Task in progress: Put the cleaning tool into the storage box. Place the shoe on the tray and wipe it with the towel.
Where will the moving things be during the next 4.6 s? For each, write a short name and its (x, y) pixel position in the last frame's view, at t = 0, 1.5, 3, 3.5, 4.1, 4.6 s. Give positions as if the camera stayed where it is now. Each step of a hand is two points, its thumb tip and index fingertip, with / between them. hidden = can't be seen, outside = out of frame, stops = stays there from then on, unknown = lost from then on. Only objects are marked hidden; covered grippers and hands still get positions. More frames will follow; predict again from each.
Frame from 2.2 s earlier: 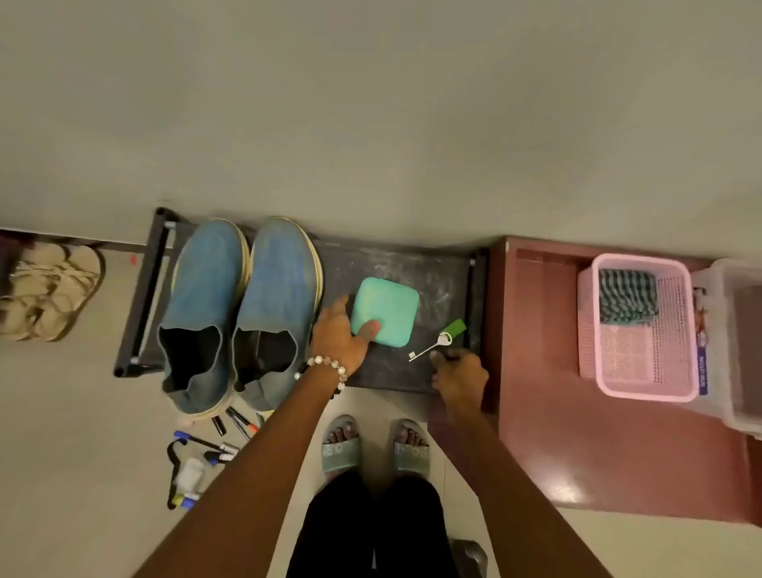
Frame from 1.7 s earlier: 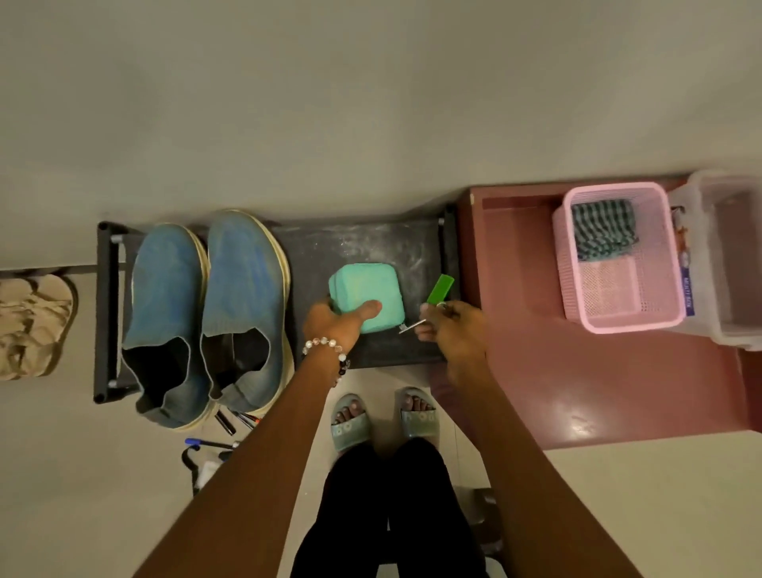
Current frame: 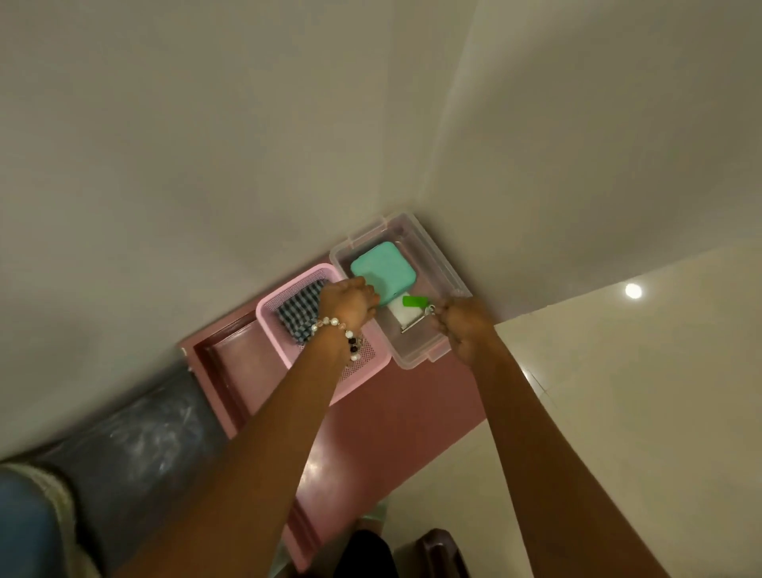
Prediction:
key with green tag: (418, 307) hidden (411, 335) stops
blue slip-on shoe: (33, 524) (25, 561) (382, 468) (379, 477) stops
blue checked towel: (301, 310) (301, 310) (301, 310) (305, 317) (328, 367) outside
left hand: (370, 295)/(371, 287) outside (319, 513)/(320, 497) (270, 445)/(271, 438) (273, 461)/(274, 460) outside
right hand: (439, 314)/(433, 306) (24, 575)/(32, 554) (366, 493)/(388, 483) (322, 359)/(314, 330) (335, 411)/(339, 402) outside

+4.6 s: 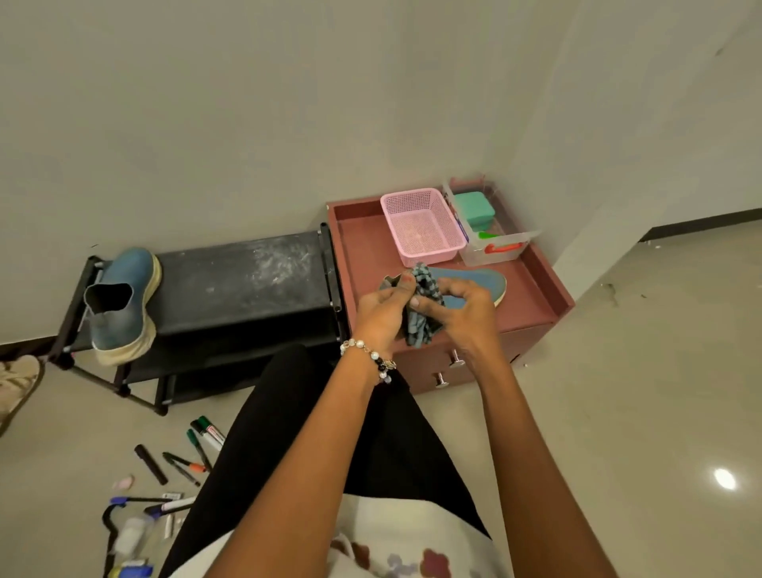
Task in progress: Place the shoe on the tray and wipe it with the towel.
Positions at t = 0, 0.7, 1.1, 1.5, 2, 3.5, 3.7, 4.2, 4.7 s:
blue slip-on shoe: (462, 284) (462, 284) (462, 284) (462, 284) (462, 284) (438, 286) stops
blue checked towel: (418, 304) (425, 323) (428, 334) (436, 318) (384, 325) (453, 317) (426, 294) (409, 316) (405, 316)
left hand: (414, 275)/(424, 294) (400, 325)/(390, 307) (382, 308)/(374, 296) (419, 340)/(417, 304) (375, 326)/(390, 310) (385, 286)/(380, 285) (386, 283)/(378, 293) stops
right hand: (406, 297)/(423, 291) (443, 336)/(445, 316) (432, 337)/(433, 332) (459, 295)/(433, 304) (386, 388)/(388, 323) (459, 292)/(486, 298) (405, 292)/(425, 278) (393, 331)/(403, 306) (391, 330)/(397, 309)

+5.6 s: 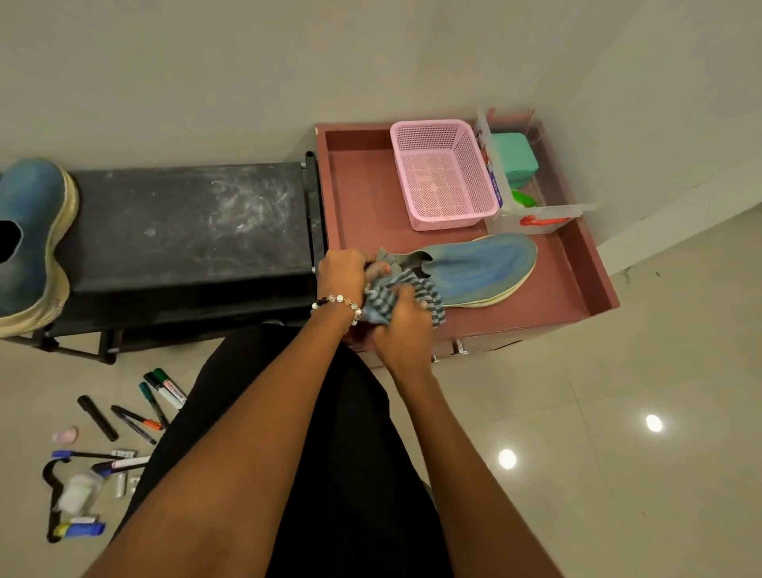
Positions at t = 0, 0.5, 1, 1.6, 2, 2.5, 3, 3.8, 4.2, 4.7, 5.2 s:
blue checked towel: (401, 296) (401, 312) (405, 309) (397, 306) (404, 299) (406, 299) (431, 303) (401, 297) (459, 309) (451, 298) (450, 305)
left hand: (389, 262)/(375, 270) (392, 261)/(377, 268) (393, 262)/(378, 267) (388, 261)/(375, 272) (390, 264)/(376, 276) (390, 263)/(374, 276) (391, 262)/(378, 270) (386, 261)/(375, 267) (391, 265)/(378, 266) (383, 305)/(396, 283) (393, 312)/(400, 276)
right hand: (384, 318)/(393, 296) (390, 348)/(391, 317) (406, 339)/(393, 309) (376, 347)/(389, 303) (381, 332)/(387, 305) (384, 325)/(385, 302) (410, 325)/(417, 303) (382, 319)/(388, 289) (466, 342)/(457, 309) (435, 314)/(447, 296) (431, 327)/(446, 306)

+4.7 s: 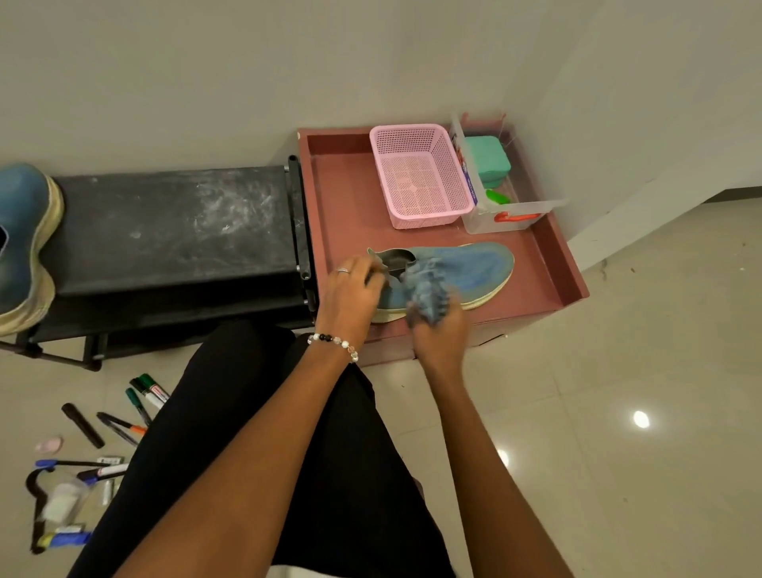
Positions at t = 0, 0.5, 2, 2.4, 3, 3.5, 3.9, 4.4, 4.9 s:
blue slip-on shoe: (433, 272) (433, 271) (439, 279) (446, 292) (446, 292) (446, 292) (446, 292) (446, 292) (439, 283)
blue checked towel: (427, 290) (428, 297) (415, 305) (474, 327) (454, 378) (479, 357) (506, 354) (477, 414) (479, 324)
left hand: (365, 299)/(376, 277) (374, 305)/(381, 271) (362, 314)/(382, 274) (376, 297)/(374, 278) (458, 345)/(459, 353) (425, 350)/(421, 323) (511, 411)/(499, 340) (464, 367)/(492, 339) (362, 294)/(377, 261)
right hand: (414, 304)/(424, 287) (412, 319)/(424, 299) (422, 328)/(409, 302) (486, 319)/(474, 305) (453, 392)/(446, 351) (527, 357)/(507, 341) (540, 346)/(516, 328) (509, 384)/(474, 348) (478, 309)/(490, 303)

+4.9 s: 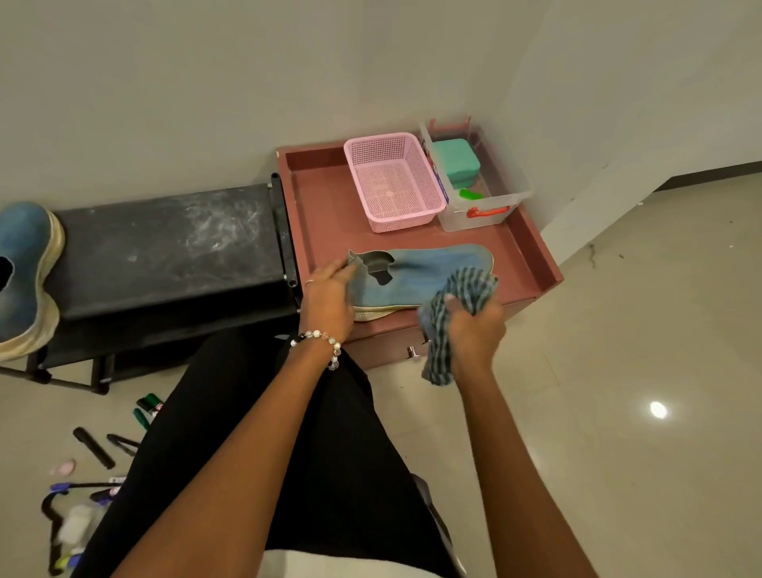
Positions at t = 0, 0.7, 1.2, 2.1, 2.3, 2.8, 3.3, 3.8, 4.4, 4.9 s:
blue checked towel: (452, 312) (390, 296) (403, 298) (390, 305) (422, 305) (433, 295) (397, 301) (403, 294) (420, 305) (430, 305)
left hand: (342, 294)/(354, 262) (341, 315)/(347, 271) (339, 320)/(347, 275) (341, 322)/(346, 268) (352, 315)/(350, 267) (365, 296)/(369, 264) (368, 308)/(365, 280) (369, 312)/(371, 282) (362, 314)/(364, 277) (361, 324)/(364, 279)
right hand: (450, 298)/(461, 291) (365, 293)/(370, 277) (367, 285)/(367, 273) (390, 310)/(381, 282) (425, 318)/(415, 282) (443, 272)/(441, 273) (392, 312)/(388, 276) (378, 307)/(367, 293) (429, 321)/(404, 285) (441, 310)/(423, 291)

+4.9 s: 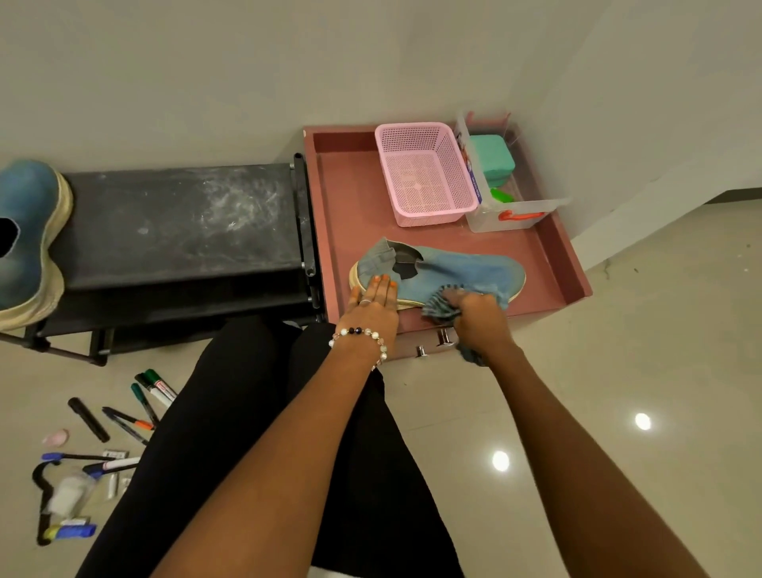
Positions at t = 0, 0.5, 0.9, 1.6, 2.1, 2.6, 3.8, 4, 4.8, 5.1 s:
blue checked towel: (455, 309) (424, 292) (422, 292) (421, 322) (424, 299) (427, 304) (429, 300) (433, 335) (463, 311) (423, 324)
left hand: (381, 322)/(389, 275) (370, 308)/(377, 265) (370, 315)/(374, 267) (361, 314)/(375, 266) (369, 309)/(377, 264) (373, 310)/(379, 266) (373, 327)/(374, 273) (375, 322)/(372, 268) (390, 310)/(393, 274) (392, 319)/(393, 275)
right hand: (466, 315)/(447, 293) (387, 314)/(382, 276) (390, 292)/(389, 265) (431, 304)/(423, 297) (403, 327)/(402, 294) (414, 314)/(404, 280) (404, 310)/(389, 269) (449, 321)/(416, 294) (452, 324)/(446, 297) (428, 334)/(417, 295)

